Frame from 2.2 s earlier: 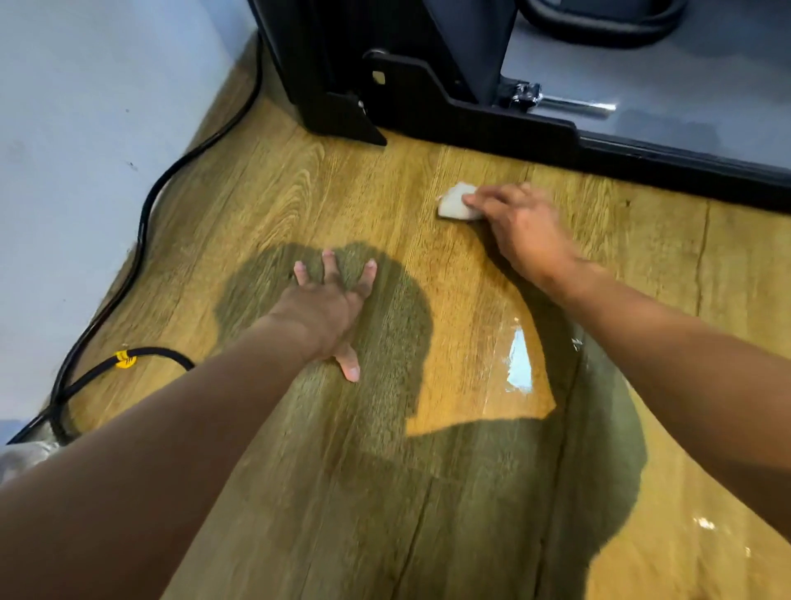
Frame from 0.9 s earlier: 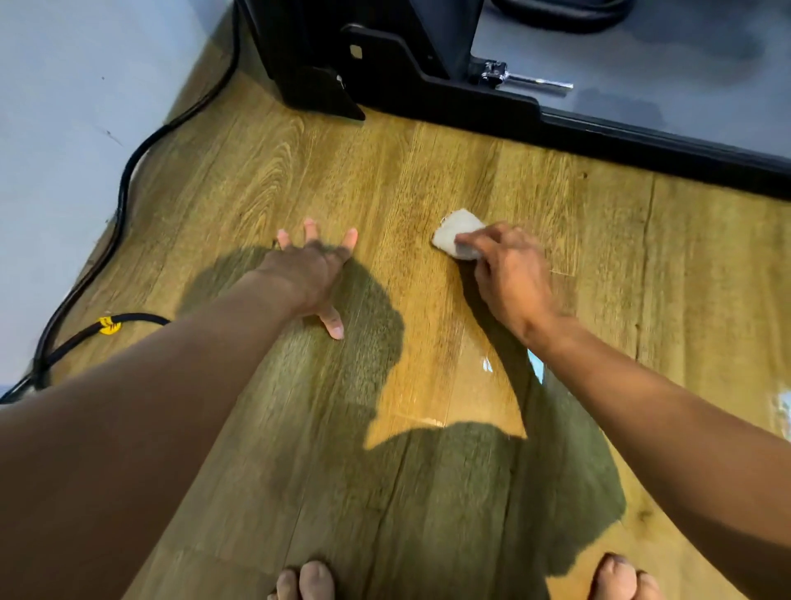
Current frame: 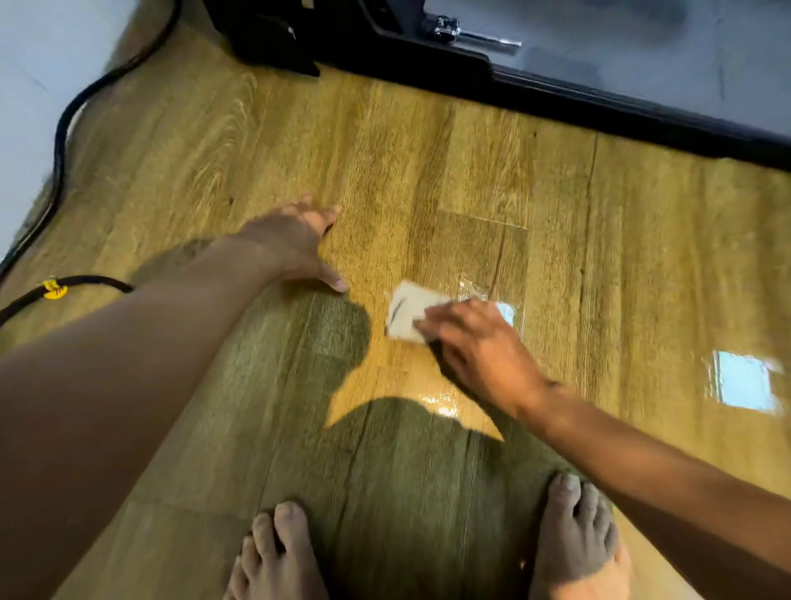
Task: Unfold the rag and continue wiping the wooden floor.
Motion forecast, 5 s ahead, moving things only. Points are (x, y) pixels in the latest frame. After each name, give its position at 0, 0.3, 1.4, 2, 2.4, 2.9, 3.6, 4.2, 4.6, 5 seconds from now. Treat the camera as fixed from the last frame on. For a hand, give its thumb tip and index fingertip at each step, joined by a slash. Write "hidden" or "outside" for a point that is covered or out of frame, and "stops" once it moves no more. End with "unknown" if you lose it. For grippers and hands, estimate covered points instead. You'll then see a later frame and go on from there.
small white rag: (414, 312) (426, 290) (446, 174) (486, 128) (478, 163) (438, 295) (459, 300) (475, 341) (477, 240) (532, 127)
left hand: (350, 289)/(339, 200) (379, 299)/(386, 202) (371, 302)/(384, 201) (376, 301)/(383, 199) (374, 300)/(384, 200) (371, 303)/(385, 199) (407, 296)/(436, 207) (415, 301)/(436, 202) stops
right hand: (441, 361)/(418, 336) (458, 313)/(439, 287) (472, 179)/(462, 164) (496, 157)/(486, 145) (490, 204)/(478, 186) (469, 328)/(449, 307) (492, 331)/(472, 313) (510, 354)/(489, 335) (503, 272)/(484, 253) (542, 154)/(532, 142)

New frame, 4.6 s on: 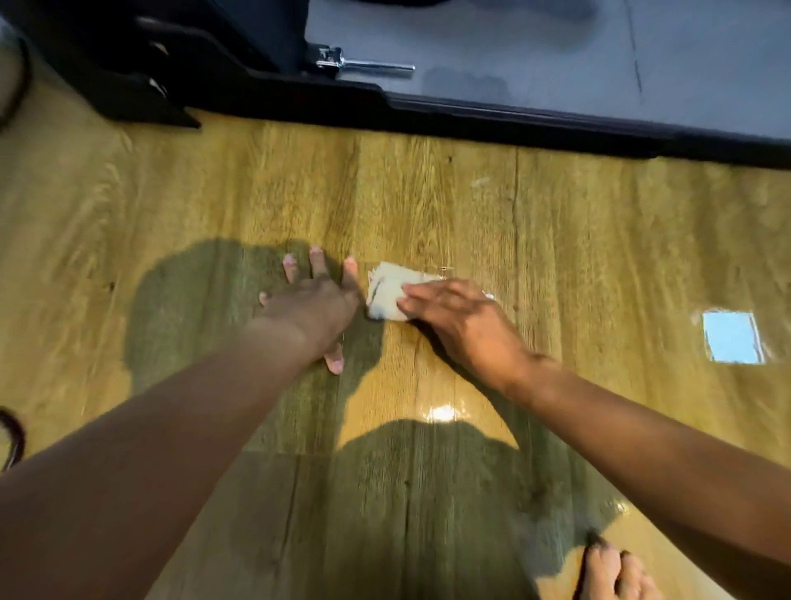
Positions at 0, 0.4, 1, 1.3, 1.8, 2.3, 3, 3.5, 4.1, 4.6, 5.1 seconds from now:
small white rag: (394, 291) (441, 155) (418, 236) (413, 306) (418, 379) (421, 409) (455, 405) (449, 360) (460, 230) (487, 170) (492, 161)
left hand: (333, 364)/(347, 253) (337, 363)/(347, 252) (337, 365)/(348, 252) (334, 362)/(347, 250) (332, 366)/(348, 251) (339, 368)/(350, 251) (389, 352)/(386, 247) (400, 356)/(402, 239) (400, 357)/(399, 241) (414, 313)/(428, 200) (421, 312)/(426, 202)
right hand: (427, 322)/(404, 304) (455, 183)/(445, 169) (451, 229)/(437, 214) (450, 327)/(427, 313) (456, 376)/(434, 358) (455, 425)/(436, 407) (489, 446)/(466, 424) (488, 399)/(464, 373) (497, 238)/(478, 221) (518, 173)/(503, 155) (518, 178)/(501, 156)

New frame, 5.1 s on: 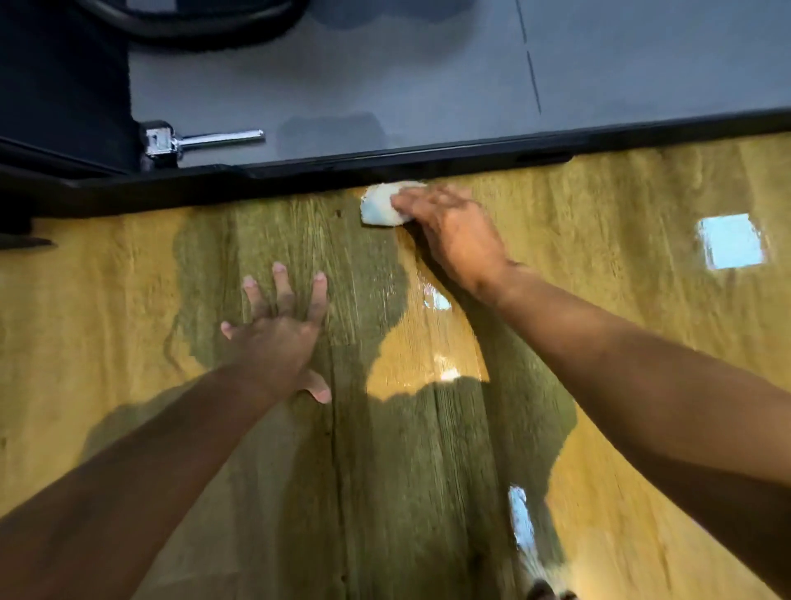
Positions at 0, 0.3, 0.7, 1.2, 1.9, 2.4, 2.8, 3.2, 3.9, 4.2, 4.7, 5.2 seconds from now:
small white rag: (387, 204) (389, 277) (389, 327) (402, 420) (428, 446) (443, 388) (431, 274) (428, 243) (446, 233) (464, 233) (463, 337) (480, 469)
left hand: (336, 394)/(319, 271) (338, 394)/(318, 270) (327, 397)/(322, 270) (323, 394)/(320, 270) (372, 395)/(363, 289) (402, 416)/(387, 295) stops
right hand: (420, 218)/(396, 196) (431, 271)/(406, 254) (437, 353)/(398, 335) (453, 439)/(412, 422) (475, 462)/(447, 444) (484, 401)/(458, 380) (467, 280)/(446, 258) (457, 248)/(438, 230) (483, 257)/(464, 242) (504, 240)/(484, 220) (499, 378)/(480, 355) (515, 495)/(494, 470)

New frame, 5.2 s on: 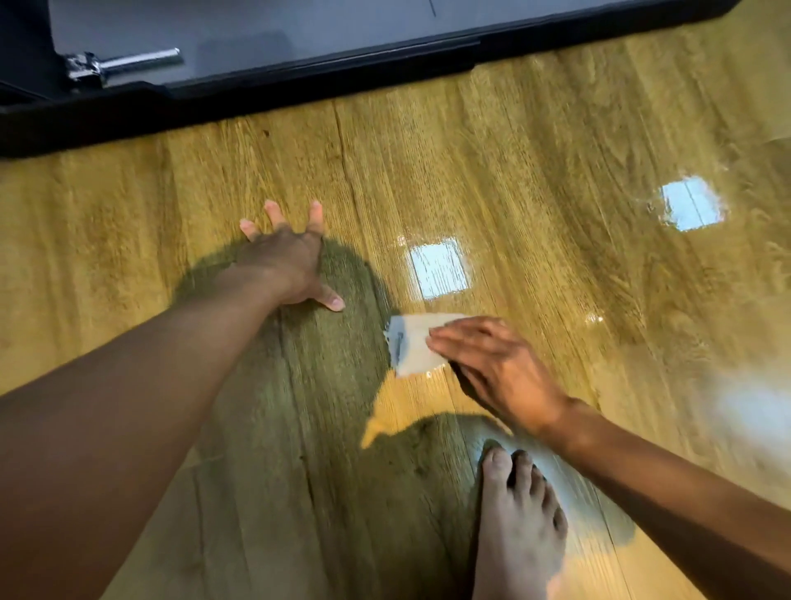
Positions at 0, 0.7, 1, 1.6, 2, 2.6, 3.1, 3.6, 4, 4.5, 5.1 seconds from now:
small white rag: (418, 343) (447, 345) (439, 328) (407, 203) (402, 148) (436, 163) (457, 228) (470, 288) (482, 336) (482, 262) (468, 145)
left hand: (340, 304)/(316, 195) (339, 306)/(326, 198) (370, 302)/(367, 196) (374, 299)/(362, 183) (376, 299)/(361, 183) (377, 301)/(363, 183) (374, 302)/(363, 181) (372, 298)/(365, 183) (375, 303)/(368, 184) (375, 305)/(367, 186) (381, 299)/(361, 182)
right hand: (452, 361)/(430, 341) (477, 326)/(453, 306) (474, 349)/(454, 325) (450, 193)/(421, 180) (437, 151)/(419, 138) (469, 164)/(453, 147) (493, 242)/(472, 220) (499, 289)/(478, 264) (515, 339)/(488, 314) (518, 255)/(496, 228) (501, 154)/(480, 141)

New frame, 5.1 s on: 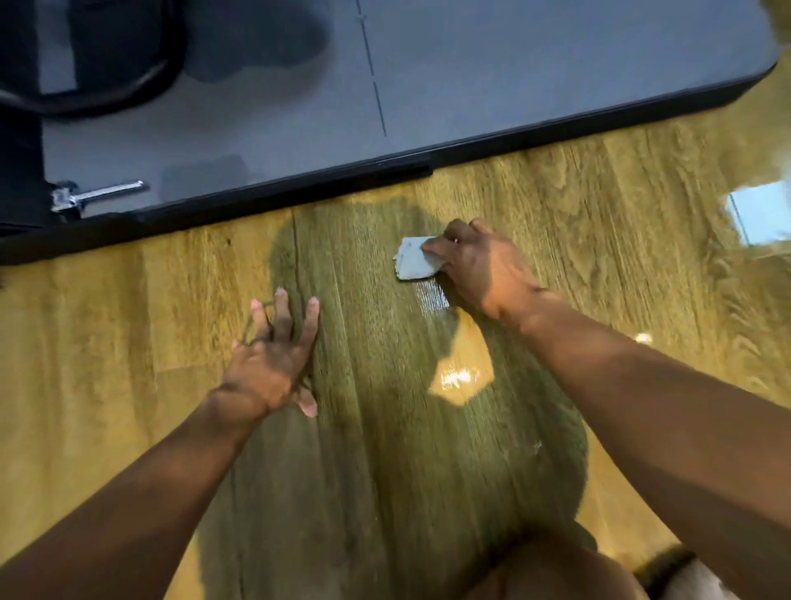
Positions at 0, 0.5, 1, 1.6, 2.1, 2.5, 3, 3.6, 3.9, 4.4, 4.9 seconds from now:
small white rag: (419, 257) (442, 205) (445, 247) (463, 387) (494, 404) (490, 376) (483, 248) (506, 199) (512, 305) (531, 390) (572, 407)
left hand: (321, 411)/(310, 295) (395, 330)/(372, 229) (399, 331)/(370, 229) (398, 333)/(374, 229) (400, 333)/(375, 228) (402, 332)/(373, 228) (405, 331)/(371, 227) (403, 330)/(374, 226) (395, 332)/(373, 229) (410, 321)/(394, 245) (503, 321)/(485, 217)
right hand: (452, 269)/(432, 253) (472, 206)/(457, 189) (483, 287)/(459, 261) (508, 363)/(476, 357) (535, 406)/(502, 385) (526, 375)/(498, 361) (517, 239)/(497, 219) (535, 203)/(521, 182) (559, 308)/(524, 291) (570, 373)/(546, 365) (612, 398)/(580, 390)

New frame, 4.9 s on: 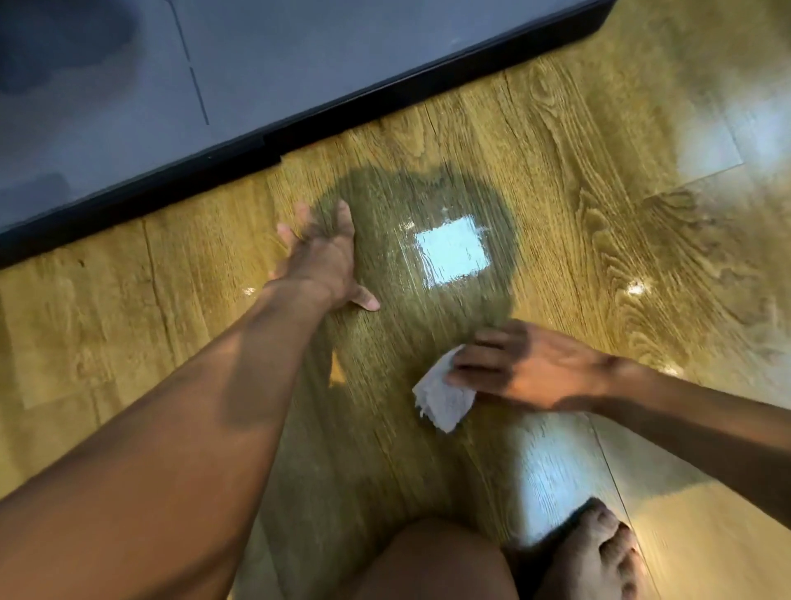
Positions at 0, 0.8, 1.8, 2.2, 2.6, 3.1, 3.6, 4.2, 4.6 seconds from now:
small white rag: (444, 391) (396, 228) (434, 317) (476, 404) (519, 428) (479, 330) (446, 201) (449, 126) (463, 198)
left hand: (373, 308)/(341, 198) (375, 305)/(340, 195) (375, 305)/(343, 198) (373, 308)/(343, 197) (414, 283)/(394, 170) (420, 281)/(398, 162) stops
right hand: (482, 376)/(454, 370) (435, 247)/(409, 223) (471, 313)/(447, 299) (513, 385)/(486, 382) (565, 417)/(525, 411) (523, 308)/(488, 298) (476, 209)/(460, 187) (478, 131)/(467, 103) (496, 203)/(477, 174)

